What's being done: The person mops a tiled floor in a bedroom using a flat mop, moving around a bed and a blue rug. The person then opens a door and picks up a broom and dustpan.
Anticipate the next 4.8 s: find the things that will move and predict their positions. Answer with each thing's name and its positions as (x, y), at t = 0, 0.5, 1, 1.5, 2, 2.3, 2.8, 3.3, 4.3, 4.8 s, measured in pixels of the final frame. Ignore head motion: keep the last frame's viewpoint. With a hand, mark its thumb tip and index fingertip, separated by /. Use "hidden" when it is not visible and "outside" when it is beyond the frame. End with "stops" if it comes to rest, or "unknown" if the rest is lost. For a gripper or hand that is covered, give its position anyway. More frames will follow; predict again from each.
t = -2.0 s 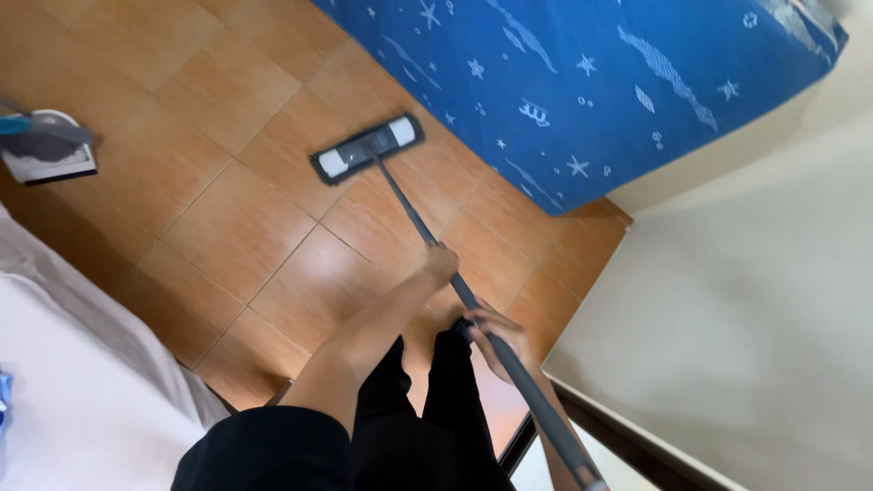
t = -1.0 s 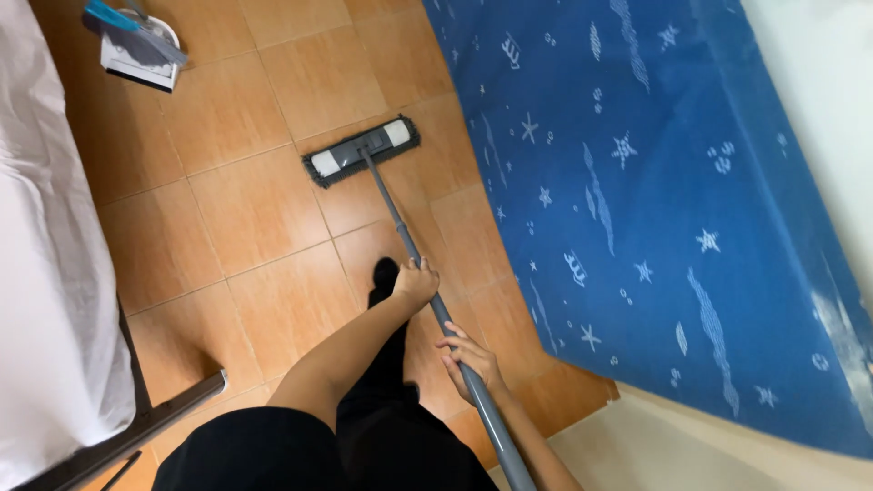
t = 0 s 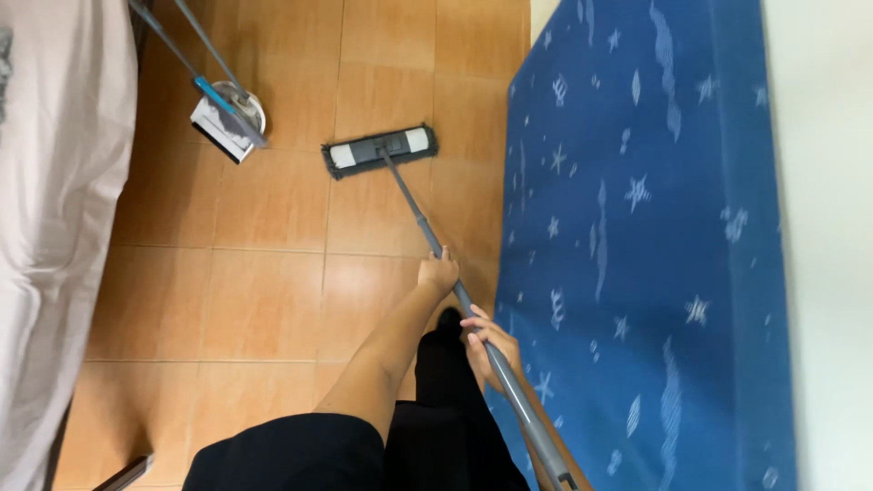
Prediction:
gray flat mop: (423, 222) (397, 75) outside outside outside outside outside outside outside outside
left hand: (452, 266)/(452, 259) (408, 143)/(411, 135) outside outside outside outside outside outside outside outside
right hand: (472, 334)/(474, 343) (428, 153)/(434, 151) outside outside outside outside outside outside outside outside

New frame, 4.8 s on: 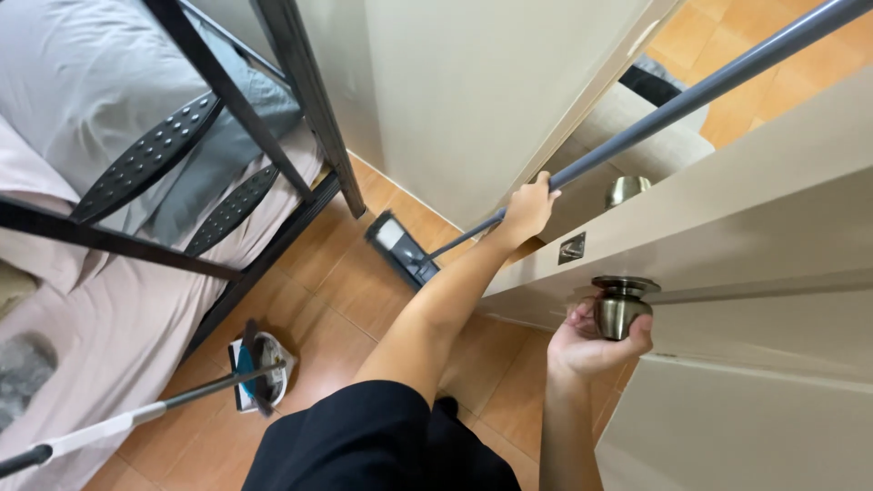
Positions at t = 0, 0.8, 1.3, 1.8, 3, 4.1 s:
gray flat mop: (557, 181) (640, 144) (519, 219) hidden hidden hidden
beige paneled door: (709, 266) (761, 258) (742, 251) (706, 213) (730, 181) (603, 223)
left hand: (557, 191)/(547, 183) (642, 171)/(629, 168) (562, 159)/(564, 163) (484, 186)/(484, 193) (479, 177)/(479, 183) (328, 267)/(333, 266)
right hand: (654, 325)/(612, 297) (642, 317)/(604, 293) (651, 291)/(614, 267) (674, 177)/(630, 177) (730, 79)/(681, 71) (379, 198)/(387, 196)

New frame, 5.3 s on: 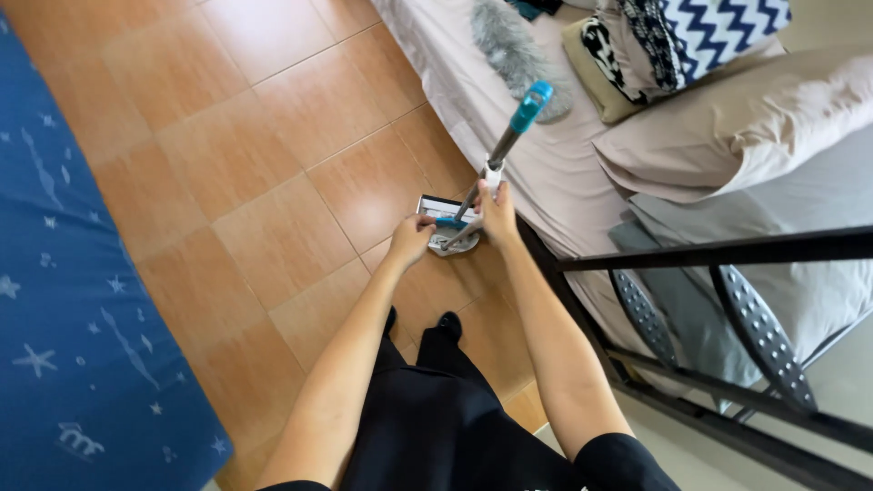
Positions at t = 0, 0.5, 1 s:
teal and gray broom: (488, 175) (403, 206) (400, 216)
white long-handled dustpan: (450, 229) (405, 249) (386, 250)
left hand: (432, 224)/(433, 220) (407, 242)/(390, 223) (408, 241)/(399, 242)
right hand: (481, 181)/(484, 185) (396, 220)/(393, 224) (376, 191)/(385, 215)

